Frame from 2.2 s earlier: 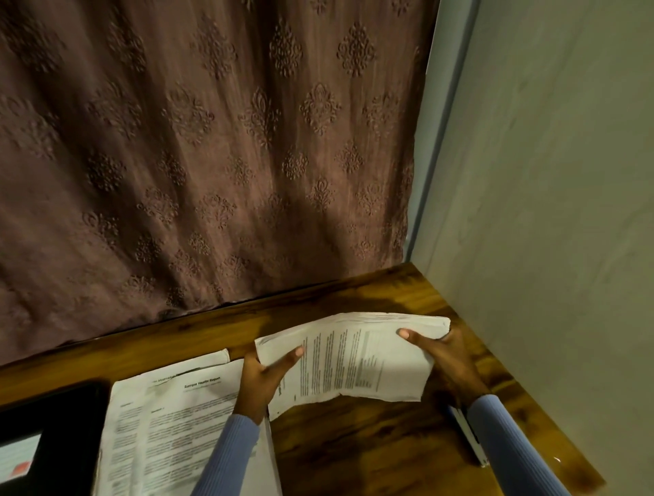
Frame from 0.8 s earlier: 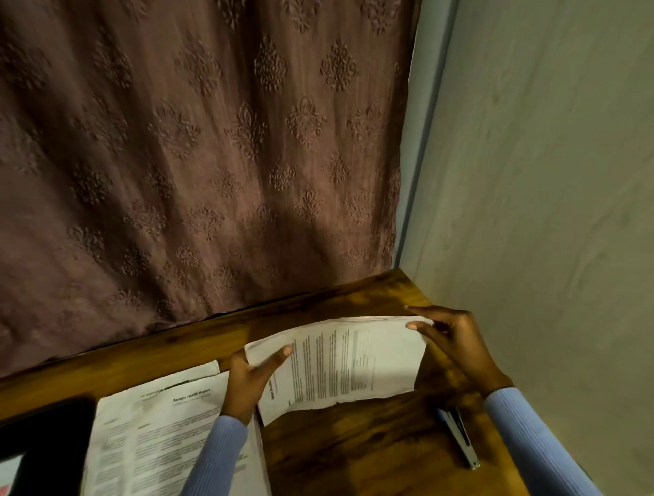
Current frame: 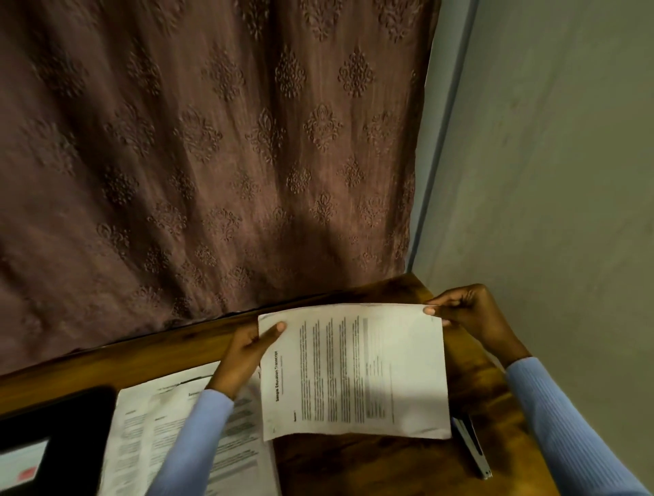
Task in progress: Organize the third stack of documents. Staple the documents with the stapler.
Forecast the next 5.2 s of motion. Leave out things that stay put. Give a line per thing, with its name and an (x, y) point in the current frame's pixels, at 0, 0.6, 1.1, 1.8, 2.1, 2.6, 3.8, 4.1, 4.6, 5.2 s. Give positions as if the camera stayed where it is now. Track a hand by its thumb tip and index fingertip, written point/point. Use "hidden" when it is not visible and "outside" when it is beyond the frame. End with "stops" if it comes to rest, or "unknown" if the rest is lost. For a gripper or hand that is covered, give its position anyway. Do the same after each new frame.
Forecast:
stack of printed transcript pages: (354, 370) (341, 362) (339, 359) (328, 356) (330, 352) (335, 349) (353, 398) stops
blue and silver stapler: (472, 446) (472, 446) (472, 446) (472, 446) (472, 446) (472, 446) (425, 477) outside outside outside
left hand: (284, 325)/(288, 328) (262, 318)/(269, 307) (255, 335)/(258, 327) (247, 333)/(249, 327) (252, 334)/(251, 339) (289, 428)/(286, 413) (338, 484)/(337, 460) (335, 477)/(331, 460) (336, 469)/(331, 454) (341, 468)/(340, 455)
right hand: (427, 311)/(425, 303) (410, 294)/(412, 283) (416, 361)/(416, 357) (415, 361)/(416, 356) (418, 361)/(421, 354) (425, 372)/(422, 366) (427, 469)/(424, 463) (382, 484)/outside (353, 492)/outside (351, 467)/(349, 492)

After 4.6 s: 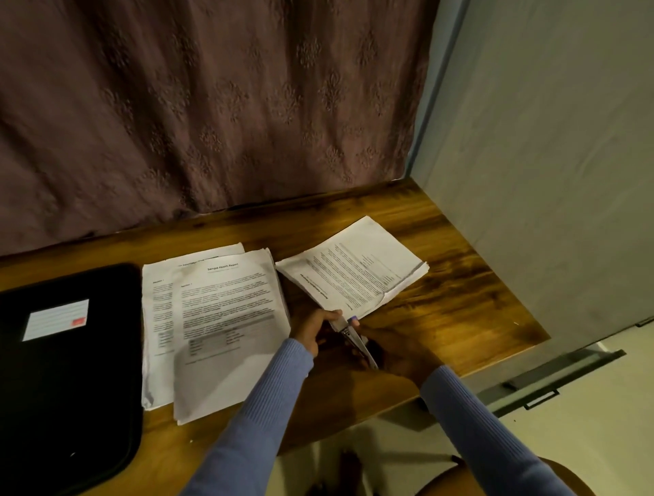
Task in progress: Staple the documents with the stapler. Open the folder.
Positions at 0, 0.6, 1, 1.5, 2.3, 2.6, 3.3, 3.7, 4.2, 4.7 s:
stack of printed transcript pages: (353, 268) (355, 269) (357, 266) (359, 265) (360, 264) (355, 261) (383, 177) (364, 231) (364, 224) (360, 223)
blue and silver stapler: (356, 341) (364, 333) (365, 328) (362, 327) (368, 329) (417, 308) (438, 310) stops
left hand: (342, 315)/(337, 308) (346, 314)/(344, 308) (349, 313)/(350, 306) (354, 295)/(352, 299) (364, 297)/(355, 297) (342, 301)/(338, 293) (342, 153)/(348, 141) (328, 172)/(306, 142) (330, 208)/(323, 197) (336, 211)/(332, 210)
right hand: (357, 323)/(349, 336) (355, 311)/(352, 329) (355, 306)/(351, 324) (350, 314)/(351, 312) (351, 311)/(350, 312) (407, 304)/(414, 304) (408, 209)/(432, 187) (396, 203)/(398, 197) (392, 207)/(395, 193) (379, 222)/(385, 207)

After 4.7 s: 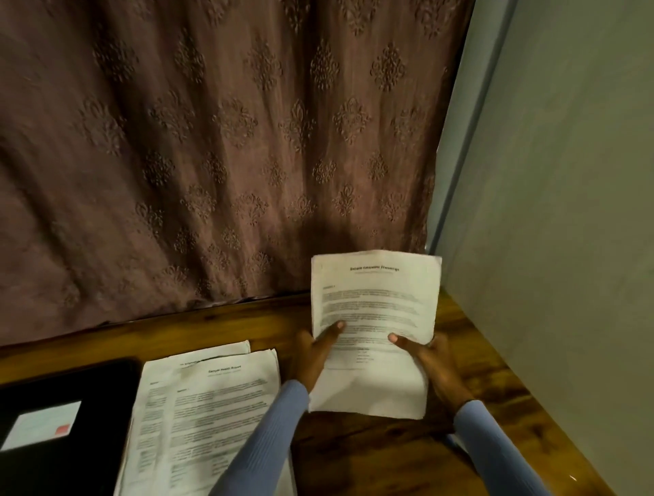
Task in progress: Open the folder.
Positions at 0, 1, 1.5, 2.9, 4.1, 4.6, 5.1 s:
stack of printed transcript pages: (372, 333) (306, 437) (305, 421) stops
black zip folder: (61, 438) (61, 438) (61, 438) outside outside outside outside
left hand: (344, 325)/(341, 322) (247, 422)/(242, 414) outside outside outside outside outside/(49, 468)
right hand: (391, 338)/(398, 320) (334, 409)/(340, 394) outside outside (83, 432)/(86, 410) (77, 472)/(84, 465) outside

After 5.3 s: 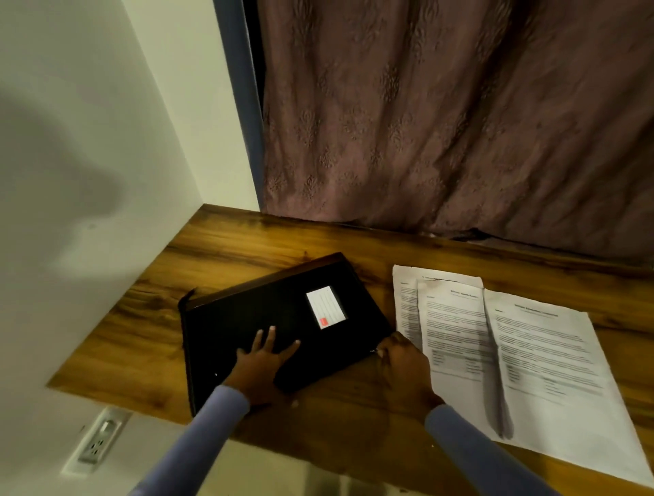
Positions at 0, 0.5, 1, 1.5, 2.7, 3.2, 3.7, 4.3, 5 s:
black zip folder: (281, 329) (272, 322) (295, 321) (303, 313) (308, 316) (284, 326) (261, 337) (274, 321) (249, 326)
left hand: (301, 398)/(296, 338) (293, 372)/(281, 345) (266, 406)/(286, 334) (331, 379)/(309, 338) (286, 368)/(291, 349) (284, 361)/(275, 351) (273, 380)/(267, 335) (302, 361)/(264, 319) (221, 353)/(196, 327)
right hand: (384, 359)/(380, 358) (340, 359)/(336, 350) (360, 361)/(362, 358) (370, 400)/(374, 385) (335, 372)/(331, 359) (325, 408)/(317, 385) (335, 314)/(335, 309) (313, 428)/(299, 410) (300, 395)/(297, 392)

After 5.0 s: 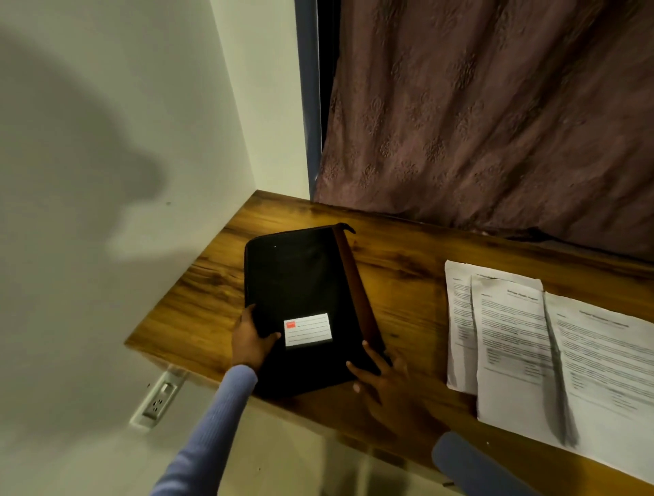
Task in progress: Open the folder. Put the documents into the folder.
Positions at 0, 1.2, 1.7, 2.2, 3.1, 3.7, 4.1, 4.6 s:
stack of printed transcript pages: (608, 376) (608, 376) (608, 376) (608, 376) (608, 376) (608, 376) (652, 381) (641, 342)
black zip folder: (305, 307) (348, 294) (330, 296) stops
left hand: (280, 330)/(256, 304) (402, 340)/(387, 302) (377, 333)/(365, 299) (298, 360)/(294, 335) (293, 331)/(290, 327) (489, 341)/(489, 340) (585, 356)/(568, 350) (577, 308)/(570, 295)
right hand: (356, 376)/(350, 374) (487, 300)/(489, 292) (458, 292)/(461, 283) (330, 354)/(324, 338) (324, 343)/(320, 346) (538, 351)/(533, 343) (610, 391)/(608, 381) outside

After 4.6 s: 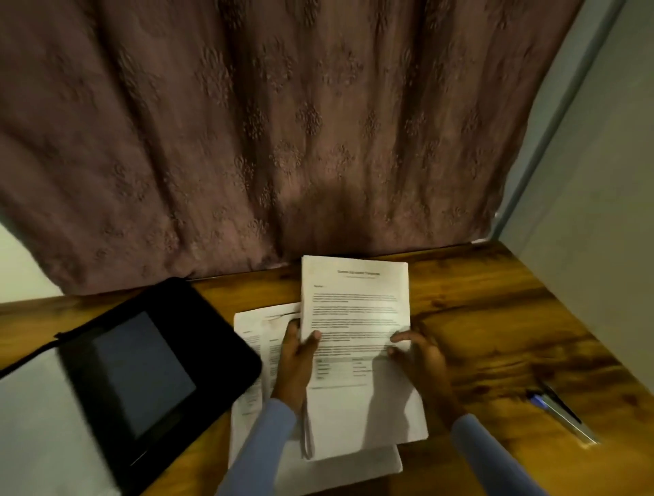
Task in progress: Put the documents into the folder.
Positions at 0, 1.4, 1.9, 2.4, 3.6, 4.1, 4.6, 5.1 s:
stack of printed transcript pages: (358, 353) outside outside outside outside outside outside outside
black zip folder: (92, 414) (92, 414) (92, 414) (81, 424) (46, 452) (29, 456) stops
left hand: (319, 333)/(316, 320) outside outside outside outside outside outside outside
right hand: (392, 352)/(390, 345) outside outside outside outside outside outside outside

